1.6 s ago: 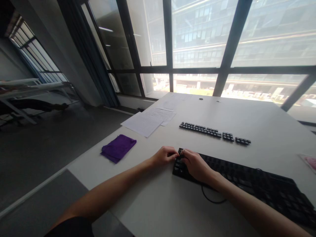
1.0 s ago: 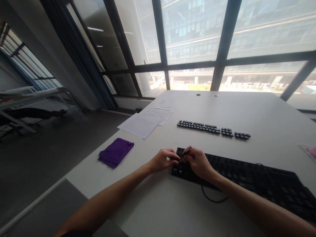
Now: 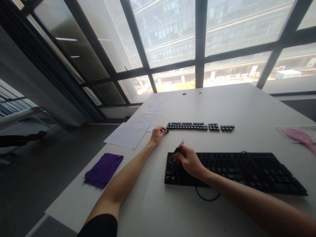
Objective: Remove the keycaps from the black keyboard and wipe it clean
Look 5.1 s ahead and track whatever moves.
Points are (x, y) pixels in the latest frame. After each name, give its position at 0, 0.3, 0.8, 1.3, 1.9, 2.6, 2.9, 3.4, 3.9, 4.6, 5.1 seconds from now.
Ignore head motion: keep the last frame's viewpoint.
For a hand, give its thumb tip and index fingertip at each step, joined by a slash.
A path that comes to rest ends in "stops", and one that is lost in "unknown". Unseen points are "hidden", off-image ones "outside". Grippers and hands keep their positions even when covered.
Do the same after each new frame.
wire keycap puller: (178, 149) (177, 150) (178, 150) (177, 152) (173, 158) (175, 164) (180, 155) (178, 157) (184, 147) stops
black keycap: hidden hidden hidden hidden hidden hidden hidden hidden (177, 161) (172, 134) (172, 131)
left hand: (167, 131)/(166, 131) (167, 130)/(166, 129) (168, 130)/(165, 128) (168, 134)/(167, 131) (169, 167)/(174, 168) (174, 173)/(177, 171) (178, 170)/(178, 167) (177, 164)/(174, 163) (175, 161)/(176, 159) (173, 135)/(174, 133) (172, 133)/(173, 131)
right hand: (176, 155)/(175, 155) (176, 155)/(176, 154) (176, 155)/(176, 154) (178, 158)/(176, 159) (178, 164)/(175, 166) (178, 168)/(175, 172) (181, 161)/(179, 164) (179, 159)/(176, 163) (181, 150)/(181, 152) stops

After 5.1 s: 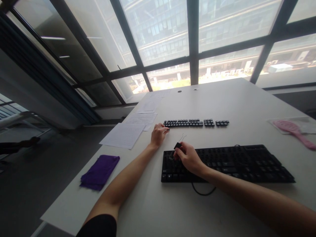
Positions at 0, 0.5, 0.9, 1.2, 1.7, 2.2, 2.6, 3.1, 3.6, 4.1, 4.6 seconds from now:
wire keycap puller: (178, 145) (178, 146) (178, 146) (180, 145) (173, 156) (175, 152) (173, 158) (182, 150) (181, 147) stops
black keycap: hidden hidden hidden hidden hidden hidden hidden hidden (178, 158) (168, 137) (169, 129)
left hand: (168, 131)/(169, 129) (167, 130)/(168, 128) (166, 128)/(167, 126) (165, 129)/(166, 129) (172, 158)/(176, 159) (173, 156)/(176, 159) (171, 157)/(176, 157) (180, 165)/(179, 162) (179, 162)/(179, 157) (170, 137)/(169, 136) (171, 129)/(171, 129)
right hand: (176, 149)/(176, 151) (176, 149)/(176, 151) (176, 149)/(176, 152) (178, 148)/(177, 151) (177, 161)/(175, 165) (178, 156)/(177, 160) (177, 165)/(173, 168) (181, 155)/(180, 158) (180, 151)/(179, 151) stops

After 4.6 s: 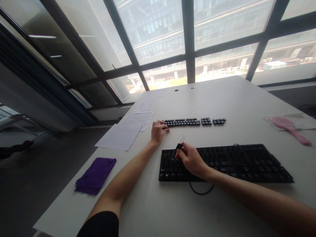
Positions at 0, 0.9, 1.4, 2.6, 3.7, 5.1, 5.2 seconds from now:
wire keycap puller: (179, 146) (183, 143) (180, 149) (177, 155) (180, 148) (183, 142) (183, 142)
black keycap: hidden hidden hidden hidden (176, 156) (167, 135) (167, 135)
left hand: (169, 129)/(168, 128) (167, 129)/(166, 125) (168, 135)/(171, 136) (181, 167)/(179, 166) (178, 161)/(176, 151) (167, 136)/(168, 134) (167, 135)/(168, 135)
right hand: (178, 150)/(177, 152) (180, 146)/(180, 148) (180, 154)/(179, 156) (182, 159)/(181, 164) (180, 152)/(179, 154) (182, 146)/(181, 147) (182, 146)/(181, 148)

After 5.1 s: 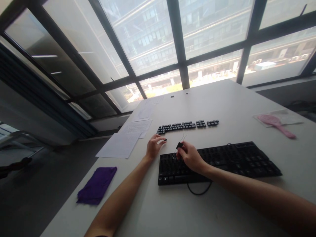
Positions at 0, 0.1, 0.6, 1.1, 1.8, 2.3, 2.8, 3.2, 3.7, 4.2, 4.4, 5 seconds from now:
wire keycap puller: (179, 145) (179, 145) (179, 147) (178, 147) (181, 152) (178, 165) (183, 154) (180, 159) (184, 149) stops
black keycap: (165, 140) (165, 140) (166, 133) stops
black keycap: hidden hidden hidden hidden hidden hidden hidden hidden (180, 159) (168, 140) (169, 136) (167, 132)
left hand: (165, 141)/(165, 139) (165, 140)/(165, 140) (167, 134)/(167, 133) (166, 134)/(166, 129) (174, 157)/(178, 154) (178, 171)/(181, 168) (181, 166)/(181, 164) (181, 166)/(180, 162) (181, 162)/(182, 161) (169, 140)/(169, 139) (170, 137)/(171, 136) (168, 133)/(169, 131)
right hand: (178, 149)/(178, 150) (178, 149)/(178, 151) (177, 150)/(178, 152) (177, 151)/(177, 153) (182, 156)/(181, 158) (183, 168)/(178, 172) (183, 159)/(182, 162) (182, 163)/(178, 166) (183, 152)/(183, 154) stops

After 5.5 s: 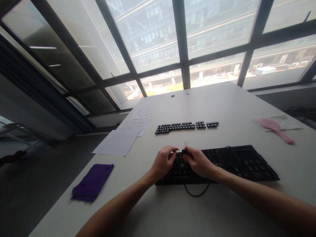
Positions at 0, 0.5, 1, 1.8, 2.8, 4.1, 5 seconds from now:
wire keycap puller: (184, 151) (181, 162) (186, 153) (187, 148) (186, 148) (187, 150) (189, 156)
black keycap: hidden hidden hidden (182, 159) (171, 133) stops
left hand: (175, 152)/(179, 150) (179, 168)/(184, 167) (184, 167)/(185, 164) (181, 161)/(185, 159) (172, 135)/(173, 133) (182, 160)/(186, 160) (189, 170)/(188, 166)
right hand: (185, 156)/(184, 158) (184, 166)/(183, 171) (185, 157)/(185, 161) (185, 151)/(186, 154) (185, 152)/(185, 154) (187, 154)/(188, 157) (190, 161)/(188, 164)

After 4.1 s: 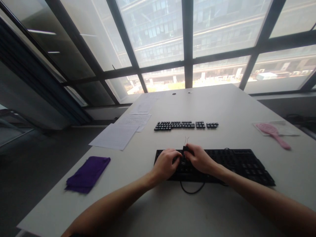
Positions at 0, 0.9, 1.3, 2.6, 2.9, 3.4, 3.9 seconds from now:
wire keycap puller: (185, 148) (187, 155) (189, 152) (192, 146) (191, 147) (194, 146) (189, 151)
black keycap: hidden hidden (185, 160) (173, 129) (172, 129) (173, 129) (174, 129)
left hand: (179, 158)/(183, 159) (187, 168)/(185, 165) (186, 163)/(187, 159) (174, 131)/(174, 130) (174, 130)/(173, 129) (174, 129)/(173, 126) (183, 158)/(187, 159)
right hand: (185, 153)/(186, 156) (188, 160)/(186, 163) (189, 156)/(188, 158) (189, 149)/(190, 151) (189, 149)/(190, 151) (193, 150)/(193, 152) (190, 155)/(190, 158)

